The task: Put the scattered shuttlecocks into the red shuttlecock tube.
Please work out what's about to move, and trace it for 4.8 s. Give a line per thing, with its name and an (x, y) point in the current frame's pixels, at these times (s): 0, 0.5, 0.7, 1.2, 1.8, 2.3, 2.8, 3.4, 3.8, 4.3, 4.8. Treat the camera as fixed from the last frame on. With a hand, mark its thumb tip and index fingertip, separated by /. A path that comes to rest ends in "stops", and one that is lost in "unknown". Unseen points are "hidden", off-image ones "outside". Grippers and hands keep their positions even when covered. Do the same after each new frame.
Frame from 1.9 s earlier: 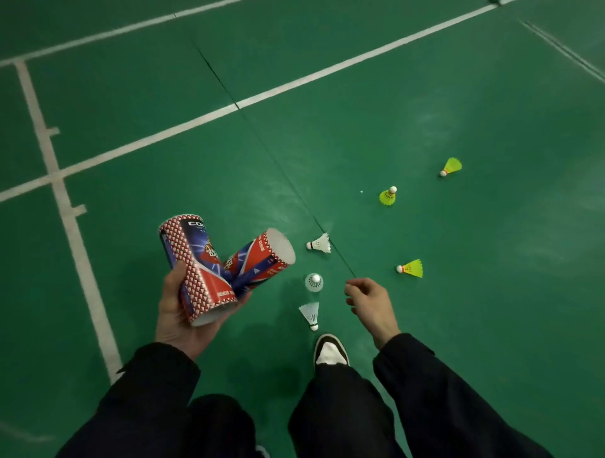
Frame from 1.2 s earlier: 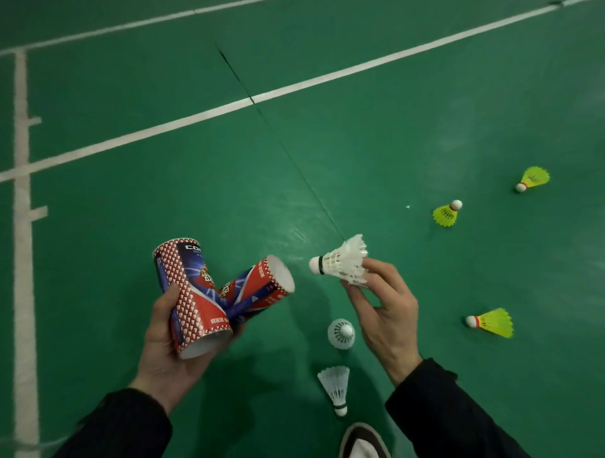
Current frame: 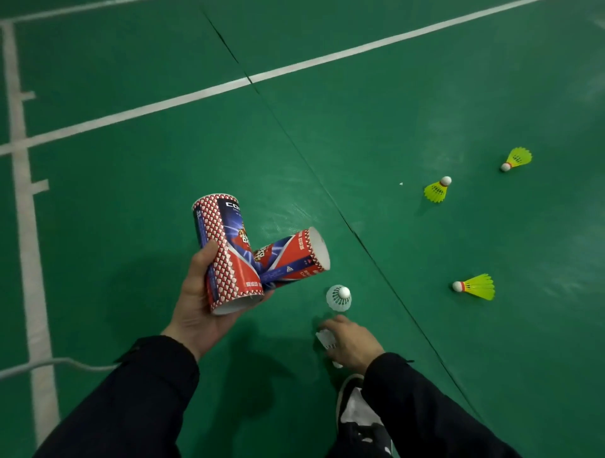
red and blue shuttlecock tube: (228, 253) (243, 257) (257, 266) (232, 262) (242, 261) (254, 262) (375, 240) (397, 224) (425, 195) (498, 186) (467, 161)
red and blue shuttlecock tube: (283, 262) (289, 271) (301, 288) (280, 272) (293, 272) (301, 279) (434, 277) (448, 242) (462, 214) (515, 199) (496, 181)
white shuttlecock: (329, 344) (332, 262) hidden hidden hidden hidden hidden hidden hidden hidden hidden
white shuttlecock: (339, 297) (339, 297) (338, 298) (334, 301) (354, 241) hidden hidden hidden hidden hidden hidden
yellow shuttlecock: (475, 286) (475, 286) (475, 286) (475, 286) (475, 286) (475, 286) (475, 286) (475, 286) (478, 271) (578, 124) (591, 118)
left hand: (226, 244)/(246, 239) (239, 248)/(259, 247) (265, 267)/(277, 261) (228, 250)/(246, 249) (245, 248)/(261, 251) (263, 261)/(274, 252) (405, 240)/(387, 235) (412, 210)/(404, 221) (437, 186)/(426, 194) (511, 196)/(502, 179) (494, 160)/(465, 167)
right hand: (324, 346)/(323, 331) (340, 287)/(320, 275) (316, 321)/(299, 303) (335, 302)/(335, 293) (353, 247)/(362, 246) (320, 293)/(310, 290) (438, 315)/(432, 296) (546, 271)/(535, 270) (469, 271)/(471, 279) (577, 133)/(575, 136) (583, 141)/(585, 130)

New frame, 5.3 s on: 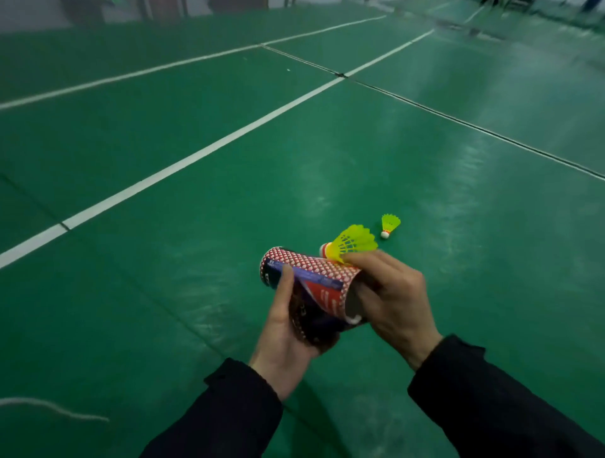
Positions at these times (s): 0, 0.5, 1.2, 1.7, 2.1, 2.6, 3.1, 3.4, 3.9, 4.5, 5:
red and blue shuttlecock tube: (313, 282) (284, 297) (320, 280) (300, 279) (313, 282) (300, 283) (302, 280) (323, 277) (341, 252) (347, 250) (327, 254)
red and blue shuttlecock tube: (316, 323) (280, 334) (322, 306) (318, 296) (328, 302) (316, 305) (317, 301) (324, 300) (342, 273) (353, 269) (330, 276)
yellow shuttlecock: (349, 245) (311, 254) hidden hidden hidden hidden hidden hidden hidden hidden hidden
yellow shuttlecock: hidden hidden hidden (340, 299) (357, 243) (361, 239) (344, 251) hidden hidden hidden hidden
yellow shuttlecock: (389, 225) (389, 225) (389, 225) (389, 225) (389, 225) (389, 225) (389, 225) (389, 225) (389, 225) (389, 224) (382, 249)
left hand: (287, 266)/(326, 275) (242, 292)/(265, 292) (291, 266)/(300, 274) (275, 277)/(293, 283) (284, 279)/(306, 285) (274, 280)/(291, 287) (283, 273)/(296, 283) (297, 262)/(306, 271) (320, 236)/(325, 249) (329, 235)/(334, 251) (306, 243)/(315, 256)
right hand: (352, 272)/(341, 256) (320, 276)/(312, 274) (352, 290)/(351, 294) (341, 299)/(341, 291) (366, 249)/(377, 238) (359, 244)/(364, 249) (352, 265)/(349, 255) (352, 287)/(347, 282) (391, 242)/(378, 246) (393, 225)/(398, 211) (395, 254)/(397, 249)

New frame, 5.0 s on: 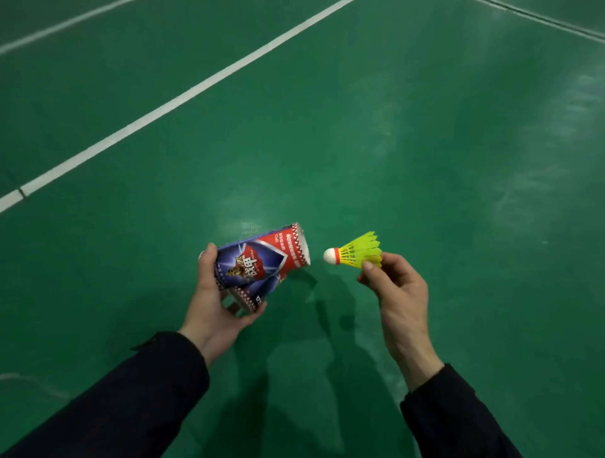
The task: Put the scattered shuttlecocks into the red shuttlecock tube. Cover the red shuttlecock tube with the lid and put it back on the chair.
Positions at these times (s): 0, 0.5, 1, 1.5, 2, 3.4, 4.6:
red and blue shuttlecock tube: (261, 258) (249, 292) (151, 258) hidden hidden hidden hidden
red and blue shuttlecock tube: (259, 291) (231, 327) (145, 302) hidden hidden hidden hidden
left hand: (219, 245)/(249, 258) (200, 270)/(229, 285) (84, 239)/(142, 254) unknown
right hand: (363, 267)/(366, 261) (283, 338)/(258, 314) (171, 298)/(162, 283) unknown

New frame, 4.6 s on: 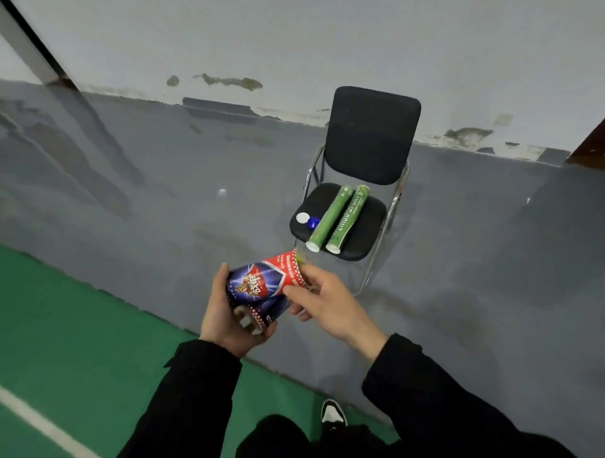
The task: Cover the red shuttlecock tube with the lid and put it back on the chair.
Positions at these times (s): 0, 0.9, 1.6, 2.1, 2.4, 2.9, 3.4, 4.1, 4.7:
red and blue shuttlecock tube: (267, 279) (254, 191) (267, 187) (264, 186) (265, 186) (268, 183) (271, 182) (265, 193) (263, 191)
red and blue shuttlecock tube: (269, 310) (259, 200) (268, 195) (262, 194) (262, 194) (265, 190) (268, 189) (267, 200) (276, 183)
yellow shuttlecock: (301, 258) (270, 186) hidden hidden hidden hidden hidden hidden hidden
blue tube lid: (314, 223) (311, 218) (284, 180) (282, 181) (282, 183) (288, 183) (290, 180) (282, 197) (276, 205)
left hand: (235, 268)/(274, 282) (239, 183)/(253, 195) (251, 180)/(262, 189) (249, 177)/(258, 189) (250, 178)/(259, 188) (253, 175)/(262, 184) (255, 174)/(264, 184) (250, 184)/(261, 197) (251, 181)/(267, 192)
right hand: (287, 288)/(284, 278) (305, 212)/(308, 213) (282, 172)/(284, 170) (276, 170)/(279, 170) (277, 171)/(279, 171) (275, 171)/(280, 173) (277, 170)/(281, 173) (293, 177)/(293, 177) (297, 209)/(300, 210)

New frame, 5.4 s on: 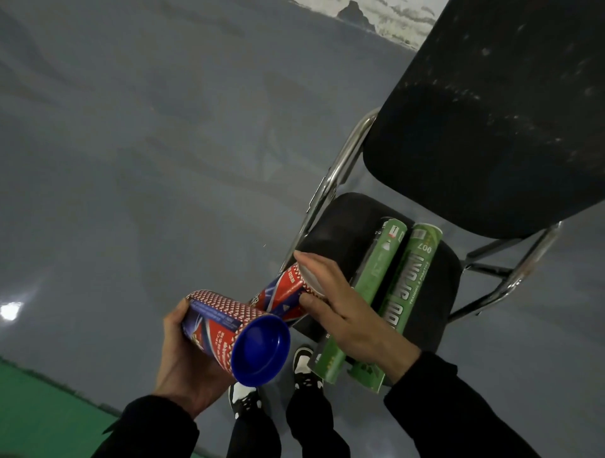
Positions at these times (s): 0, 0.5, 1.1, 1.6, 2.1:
red and blue shuttlecock tube: (230, 333) (243, 324) (240, 324) (275, 288) (326, 263)
red and blue shuttlecock tube: (277, 298) (288, 292) (275, 290) (280, 320) (324, 296)
blue tube lid: (260, 350) (277, 335) (283, 339) (316, 276) (360, 251)
white tube lid: (311, 279) (321, 278) (298, 271) hidden hidden
left hand: (182, 322)/(240, 303) (198, 306)/(252, 293) (191, 304)/(242, 288) (233, 279)/(269, 280) (291, 258)/(318, 271)
right hand: (301, 294)/(295, 252) (314, 283)/(316, 251) (310, 266)/(296, 248) (333, 260)/(319, 251) (335, 254)/(352, 242)

